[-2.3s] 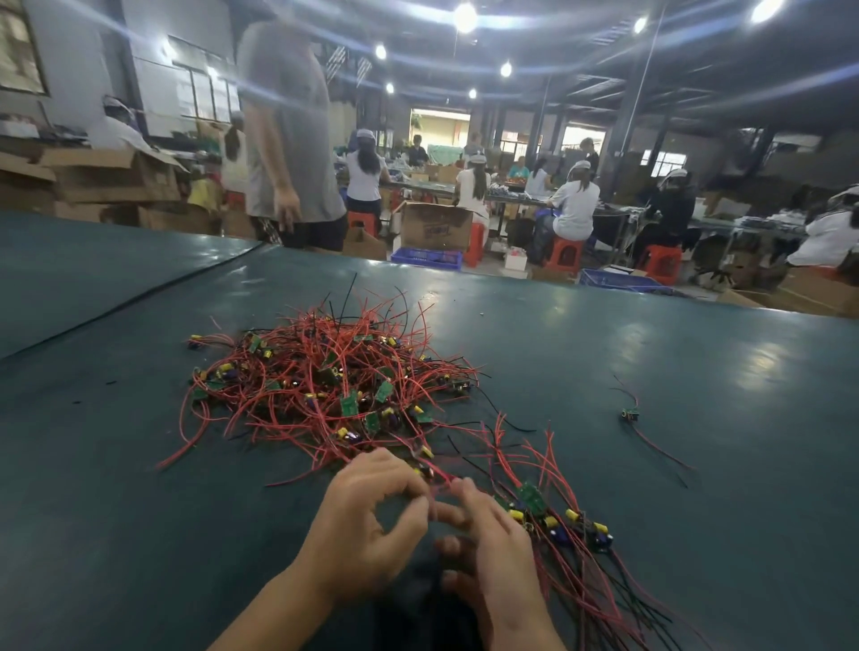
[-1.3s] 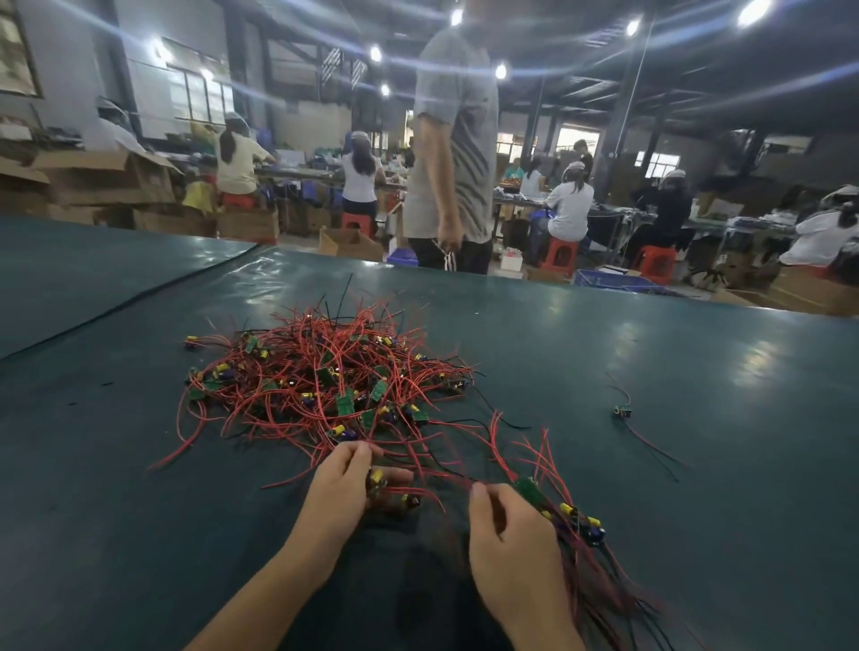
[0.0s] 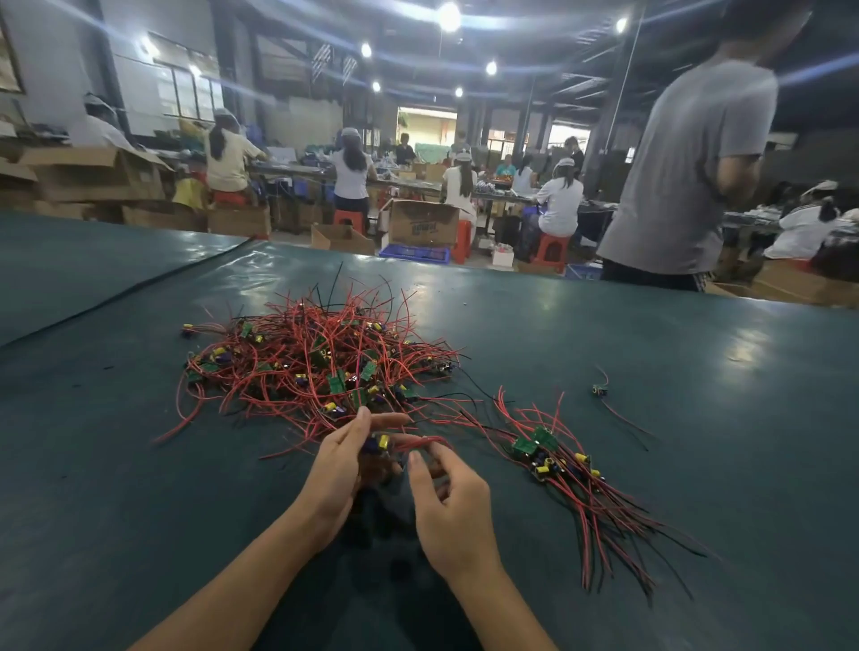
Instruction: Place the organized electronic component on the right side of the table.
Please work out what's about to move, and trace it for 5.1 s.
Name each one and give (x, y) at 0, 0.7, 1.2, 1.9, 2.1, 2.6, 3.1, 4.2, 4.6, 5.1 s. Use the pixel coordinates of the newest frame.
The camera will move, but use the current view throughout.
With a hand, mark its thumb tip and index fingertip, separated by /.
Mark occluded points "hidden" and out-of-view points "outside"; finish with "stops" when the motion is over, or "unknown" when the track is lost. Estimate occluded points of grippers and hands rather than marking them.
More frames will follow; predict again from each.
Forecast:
small circuit board with red and black wires: (377, 443) (421, 470) (434, 473) (418, 475) (416, 472) (420, 474) (399, 440) (411, 454) (412, 458) (412, 464)
left hand: (366, 404)/(408, 421) (422, 446)/(422, 487) (427, 462)/(418, 488) (412, 457)/(410, 494) (414, 457)/(414, 485) (415, 455)/(410, 491) (403, 446)/(410, 453) (413, 464)/(425, 471) (416, 434)/(441, 457) (429, 456)/(441, 488)
right hand: (410, 453)/(401, 451) (431, 449)/(414, 475) (445, 450)/(440, 488) (511, 439)/(490, 439) (456, 437)/(440, 467) (492, 438)/(474, 440) (524, 423)/(503, 422) (431, 437)/(416, 455) (409, 455)/(404, 448) (427, 446)/(409, 454)

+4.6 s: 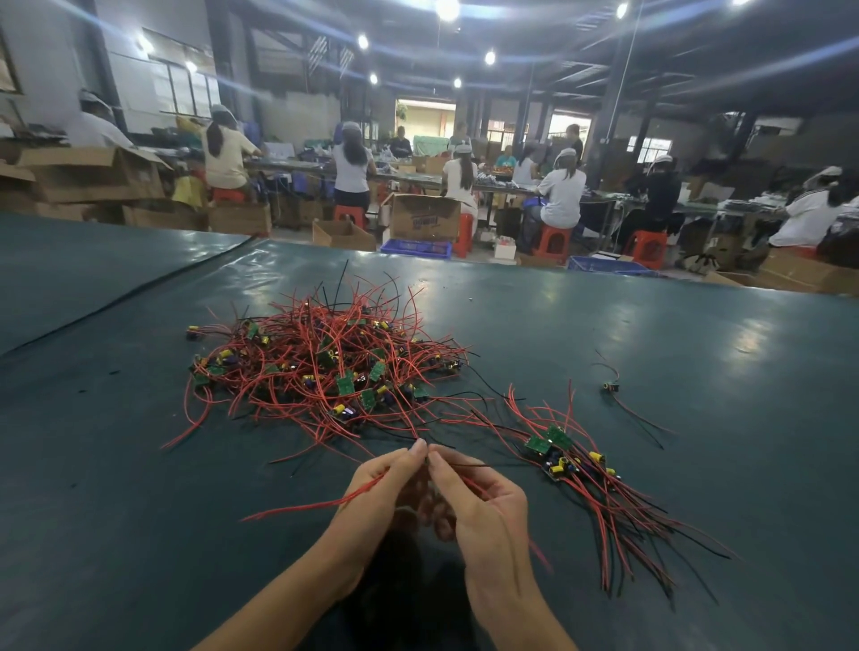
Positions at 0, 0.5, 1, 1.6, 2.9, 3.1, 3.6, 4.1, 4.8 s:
small circuit board with red and black wires: (426, 463) (427, 469) (432, 467) (449, 471) (559, 487) stops
small circuit board with red and black wires: hidden hidden hidden hidden (448, 466) (455, 485) (466, 479) (459, 455) (423, 479)
left hand: (431, 440)/(456, 462) (444, 462)/(458, 494) (448, 462)/(434, 513) (430, 444)/(437, 506) (427, 490)/(419, 460) (417, 480)/(419, 482) (425, 463)/(431, 460) (448, 470)/(441, 509) (423, 455)/(414, 512)
right hand: (424, 461)/(419, 454) (442, 450)/(424, 460) (527, 436)/(521, 438) (474, 437)/(430, 485) (477, 459)/(470, 455) (472, 457)/(464, 458) (459, 453)/(439, 475) (468, 439)/(451, 446) (463, 444)/(437, 459)

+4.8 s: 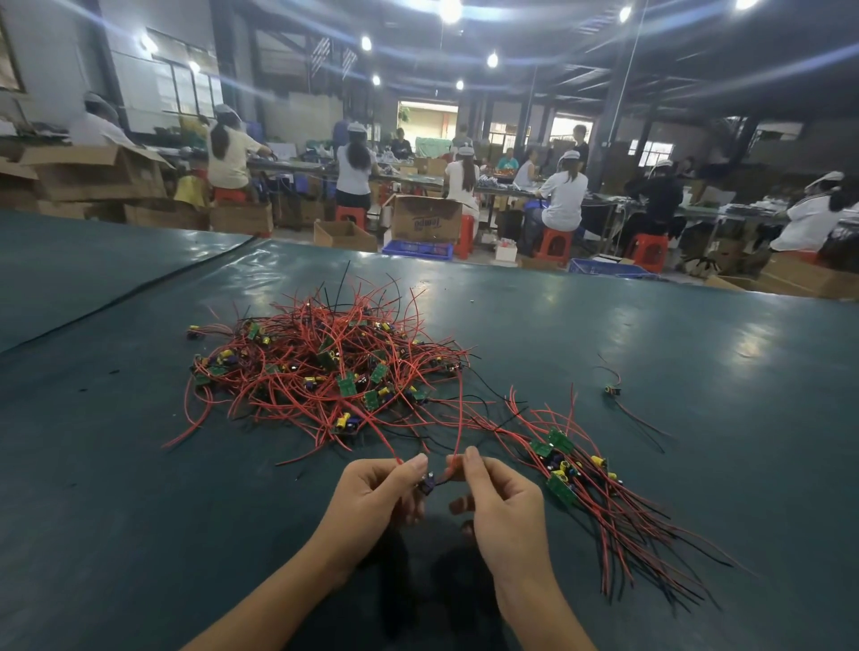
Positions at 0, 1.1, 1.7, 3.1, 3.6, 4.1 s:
small circuit board with red and black wires: (424, 482) (416, 461) (410, 459) (425, 476) (435, 487) (431, 460)
left hand: (425, 458)/(415, 516) (420, 438)/(429, 481) (433, 450)/(445, 492) (434, 455)/(447, 489) (442, 463)/(454, 487) (421, 449)/(444, 489)
right hand: (465, 447)/(438, 462) (523, 434)/(502, 440) (436, 453)/(417, 475) (435, 451)/(412, 474) (437, 451)/(430, 474) (460, 444)/(452, 473)

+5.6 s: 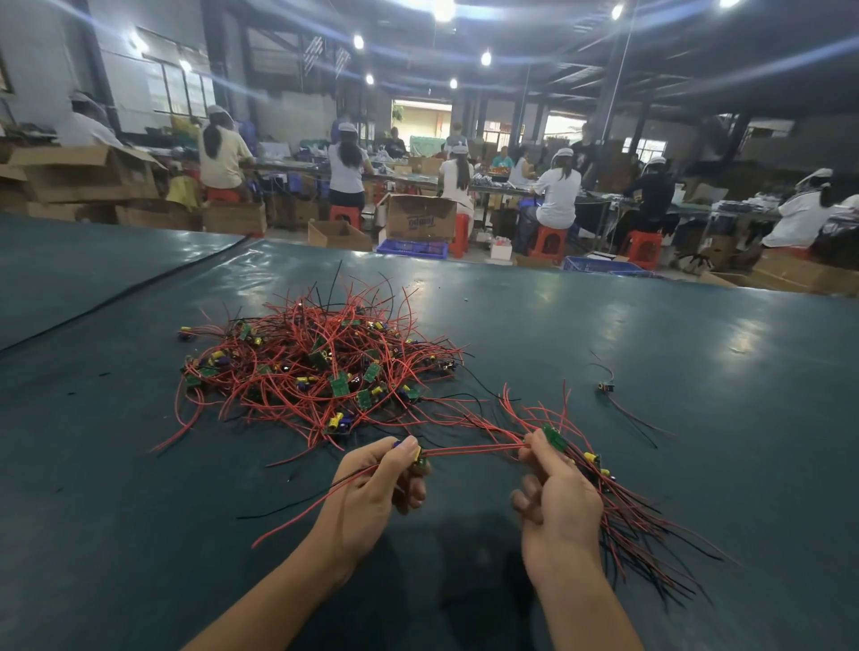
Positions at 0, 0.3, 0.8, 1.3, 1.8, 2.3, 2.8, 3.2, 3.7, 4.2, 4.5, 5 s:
small circuit board with red and black wires: (417, 456) (406, 452) (422, 462) (406, 452) (450, 452) (447, 450) (565, 466) (554, 469) (555, 464) stops
small circuit board with red and black wires: (341, 421) (341, 421) (341, 421) (341, 421) (341, 421) (341, 421) (341, 421) (344, 450) (371, 436) (434, 481) (434, 472) (427, 480)
left hand: (424, 437)/(426, 475) (411, 439)/(423, 471) (432, 446)/(435, 486) (410, 439)/(429, 471) (377, 420)/(430, 477) (377, 417)/(412, 483) (370, 452)/(366, 421) (355, 456)/(357, 445) (380, 441)/(374, 430) (442, 492)/(434, 471) (420, 457)/(417, 507) (415, 449)/(413, 515)
right hand: (526, 431)/(527, 441) (507, 426)/(501, 441) (466, 439)/(447, 448) (481, 428)/(470, 467) (473, 432)/(449, 440) (440, 445)/(432, 462) (553, 439)/(540, 464) (566, 439)/(548, 464) (534, 454)/(527, 455) (444, 447)/(421, 484) (459, 438)/(418, 460) (437, 455)/(430, 502)

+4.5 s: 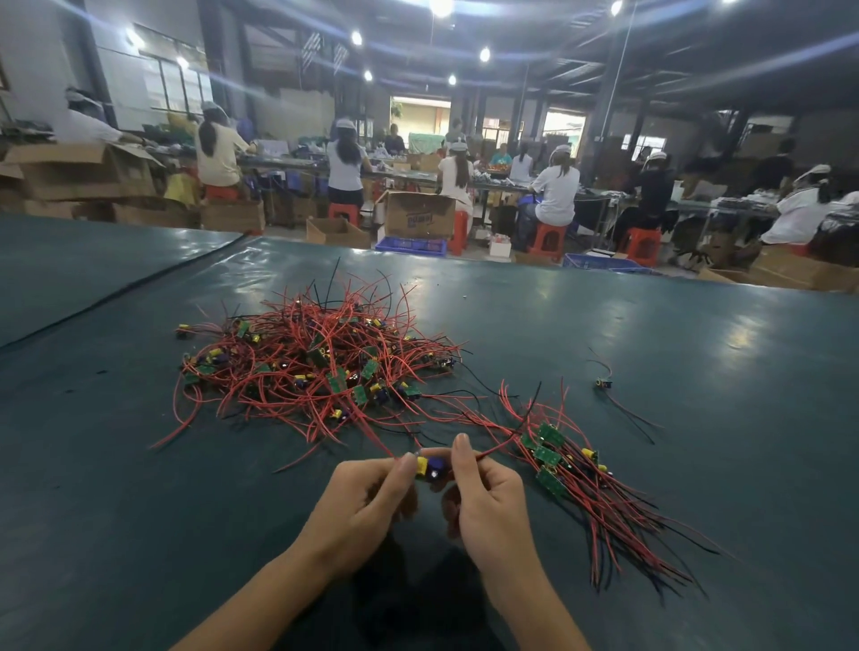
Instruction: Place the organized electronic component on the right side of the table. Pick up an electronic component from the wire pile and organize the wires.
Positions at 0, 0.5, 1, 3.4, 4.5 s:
small circuit board with red and black wires: (429, 467) (423, 475) (398, 467) (425, 464) (412, 462)
left hand: (417, 452)/(414, 503) (412, 445)/(410, 510) (426, 452)/(433, 500) (424, 443)/(435, 467) (428, 445)/(433, 502)
right hand: (456, 434)/(415, 455) (435, 451)/(428, 498) (458, 444)/(442, 483) (431, 446)/(424, 465) (460, 431)/(444, 453)

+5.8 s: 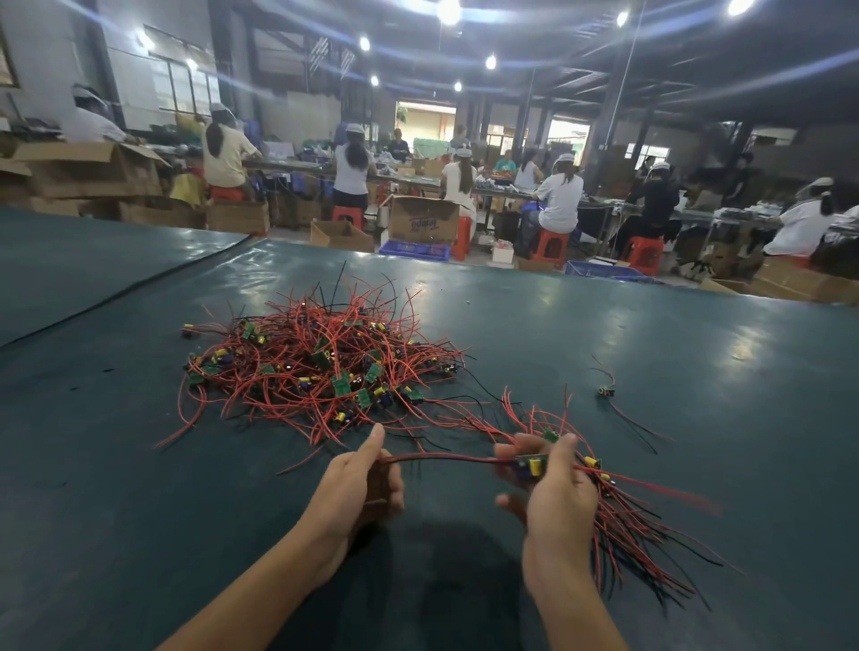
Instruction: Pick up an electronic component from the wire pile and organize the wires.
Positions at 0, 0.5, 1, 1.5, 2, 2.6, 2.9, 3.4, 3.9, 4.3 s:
small circuit board with red and black wires: (530, 467) (518, 496) (532, 499) (548, 503) stops
green circuit board with red and black wires: (364, 399) (364, 399) (364, 399) (444, 453) (436, 441) (395, 433) (392, 426) (383, 416) (439, 447) (446, 467)
green circuit board with red and black wires: (341, 385) (341, 385) (341, 385) (407, 437) (401, 436) (367, 433) (361, 439) (337, 433) (341, 454) (341, 454)
left hand: (387, 422)/(397, 482) (377, 459)/(371, 431) (372, 447)/(359, 419) (425, 474)/(431, 484) (400, 443)/(421, 481) (407, 456)/(427, 466) (394, 448)/(418, 453) (370, 434)/(393, 444) (413, 452)/(428, 485) (420, 477)/(431, 508)
right hand: (566, 432)/(513, 440) (494, 484)/(501, 435) (444, 488)/(443, 457) (445, 456)/(428, 462) (426, 479)/(416, 458) (418, 482)/(407, 484) (462, 466)/(454, 471) (475, 462)/(505, 428) (465, 451)/(444, 463) (461, 453)/(438, 470)

